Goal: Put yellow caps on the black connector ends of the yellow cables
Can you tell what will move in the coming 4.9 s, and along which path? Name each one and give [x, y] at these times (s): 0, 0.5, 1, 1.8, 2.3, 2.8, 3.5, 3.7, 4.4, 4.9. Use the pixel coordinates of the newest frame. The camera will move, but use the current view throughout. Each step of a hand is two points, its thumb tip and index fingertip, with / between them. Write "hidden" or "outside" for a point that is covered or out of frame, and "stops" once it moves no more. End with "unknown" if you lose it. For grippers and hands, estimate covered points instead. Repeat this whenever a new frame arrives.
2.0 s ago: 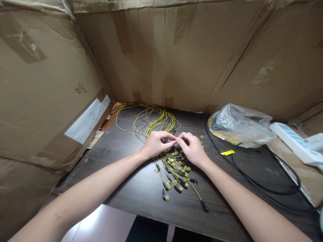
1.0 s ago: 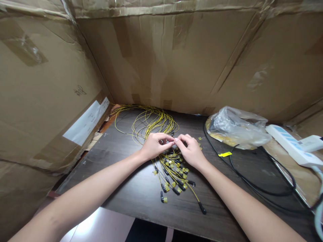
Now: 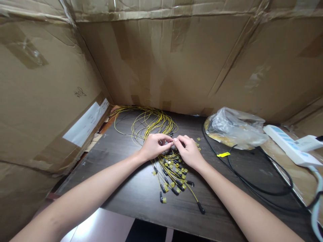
right hand: [174, 139]/[176, 148] [174, 140]/[175, 146] [174, 140]/[175, 148] [185, 136]/[177, 140] unknown

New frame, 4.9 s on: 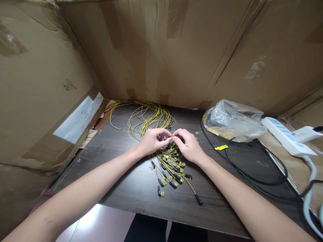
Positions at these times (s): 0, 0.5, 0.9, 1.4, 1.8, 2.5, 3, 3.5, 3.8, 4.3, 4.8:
right hand: [173, 136]/[173, 140] [172, 135]/[174, 143] [172, 137]/[172, 140] [173, 137]/[174, 141] [172, 135]/[175, 143] [173, 136]/[173, 140] [174, 135]/[174, 142] [173, 134]/[177, 145] [173, 136]/[174, 142] stops

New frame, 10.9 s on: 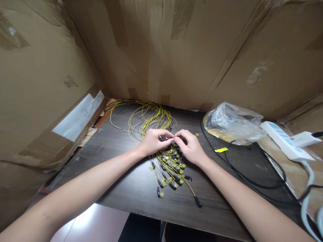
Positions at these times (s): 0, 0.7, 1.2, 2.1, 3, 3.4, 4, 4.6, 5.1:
right hand: [175, 137]/[175, 141] [175, 138]/[175, 142] [174, 136]/[179, 146] [174, 135]/[178, 146] [175, 136]/[177, 143] stops

